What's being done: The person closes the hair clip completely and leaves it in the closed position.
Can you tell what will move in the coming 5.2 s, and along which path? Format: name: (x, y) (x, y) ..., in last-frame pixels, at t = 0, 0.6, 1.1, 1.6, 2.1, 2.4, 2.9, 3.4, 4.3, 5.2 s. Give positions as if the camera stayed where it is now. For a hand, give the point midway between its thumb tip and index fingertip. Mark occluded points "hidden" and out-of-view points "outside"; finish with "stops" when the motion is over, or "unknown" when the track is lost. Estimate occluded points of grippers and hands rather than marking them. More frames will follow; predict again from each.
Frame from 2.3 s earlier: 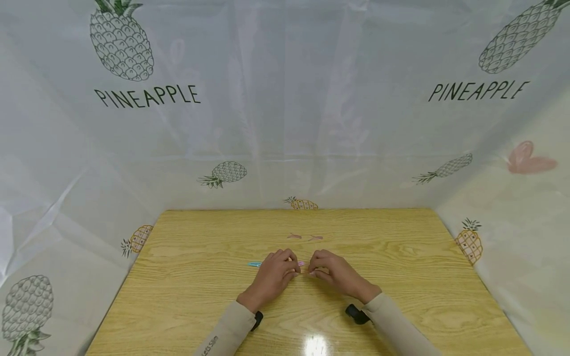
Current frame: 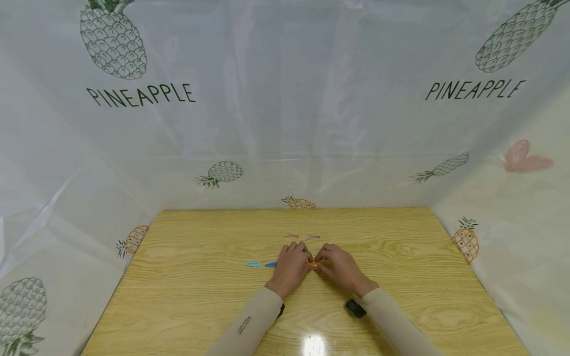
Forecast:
pink hair clip: (293, 235) (293, 235) (293, 235) (293, 235) (293, 235) (293, 235) (293, 235) (290, 235) (290, 236) (291, 255)
left hand: (316, 270) (316, 269) (315, 269) (313, 269) (297, 258) (283, 247) (281, 240) (287, 240) (290, 244) (289, 260)
right hand: (317, 270) (316, 269) (317, 268) (317, 268) (315, 262) (310, 253) (299, 242) (296, 237) (297, 241) (296, 259)

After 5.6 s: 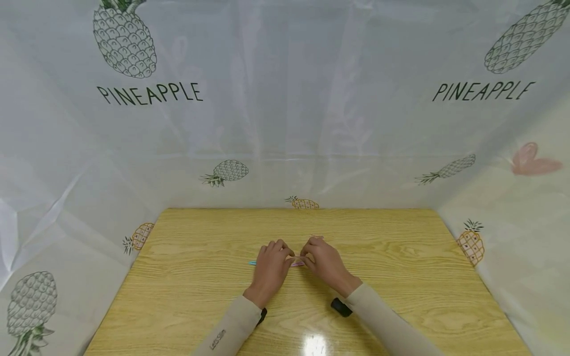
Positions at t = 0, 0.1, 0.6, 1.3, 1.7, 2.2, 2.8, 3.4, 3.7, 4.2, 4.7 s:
pink hair clip: (297, 258) (297, 259) (301, 263) (306, 268) (310, 273) (313, 277) (316, 282) (316, 283) (316, 278) (320, 276) (324, 275)
left hand: (295, 263) (296, 262) (298, 269) (304, 274) (308, 279) (312, 284) (314, 289) (315, 290) (313, 285) (317, 282) (323, 281)
right hand: (303, 263) (303, 263) (306, 268) (312, 273) (316, 277) (319, 284) (321, 288) (321, 290) (320, 285) (324, 282) (329, 281)

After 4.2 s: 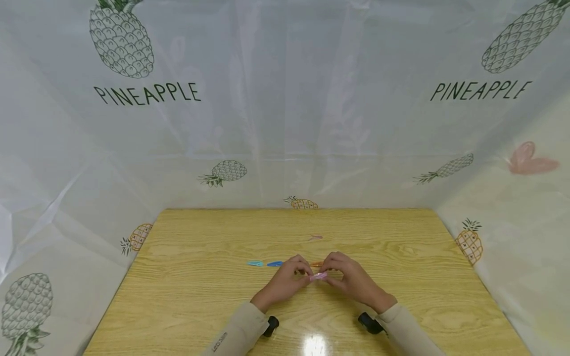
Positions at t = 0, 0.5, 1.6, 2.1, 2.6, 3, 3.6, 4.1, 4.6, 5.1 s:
pink hair clip: (319, 276) (323, 275) (338, 265) stops
left hand: (316, 282) (322, 281) (336, 271) (336, 271) (338, 270) (337, 271) (334, 268) (314, 250) (305, 243) (309, 243)
right hand: (323, 283) (328, 281) (342, 272) (343, 271) (344, 269) (344, 269) (343, 268) (336, 256) (329, 245) (323, 243)

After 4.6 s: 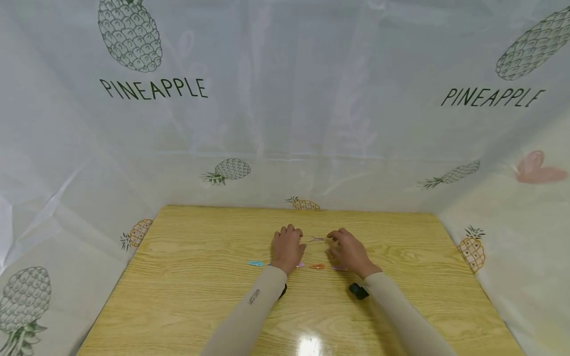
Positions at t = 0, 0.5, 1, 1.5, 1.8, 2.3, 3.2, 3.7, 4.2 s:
light pink hair clip: (318, 239) (317, 238) (315, 240) (311, 249) (310, 255) (307, 264) (303, 274) (302, 278) (303, 281)
left hand: (306, 245) (310, 245) (313, 249) (309, 250) (307, 257) (304, 268) (297, 279) (296, 283) (297, 286)
right hand: (330, 247) (324, 245) (321, 246) (319, 254) (316, 260) (312, 270) (306, 281) (306, 285) (306, 289)

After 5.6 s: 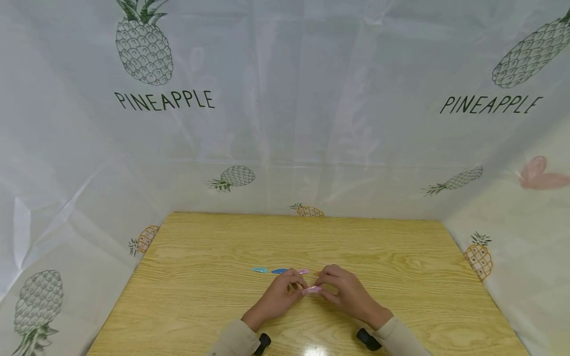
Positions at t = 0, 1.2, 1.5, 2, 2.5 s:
light pink hair clip: (313, 290) (353, 280) (357, 278) (363, 276) (366, 276)
left hand: (311, 296) (353, 286) (357, 283) (363, 280) (365, 281)
right hand: (318, 297) (360, 288) (364, 284) (367, 283) (370, 282)

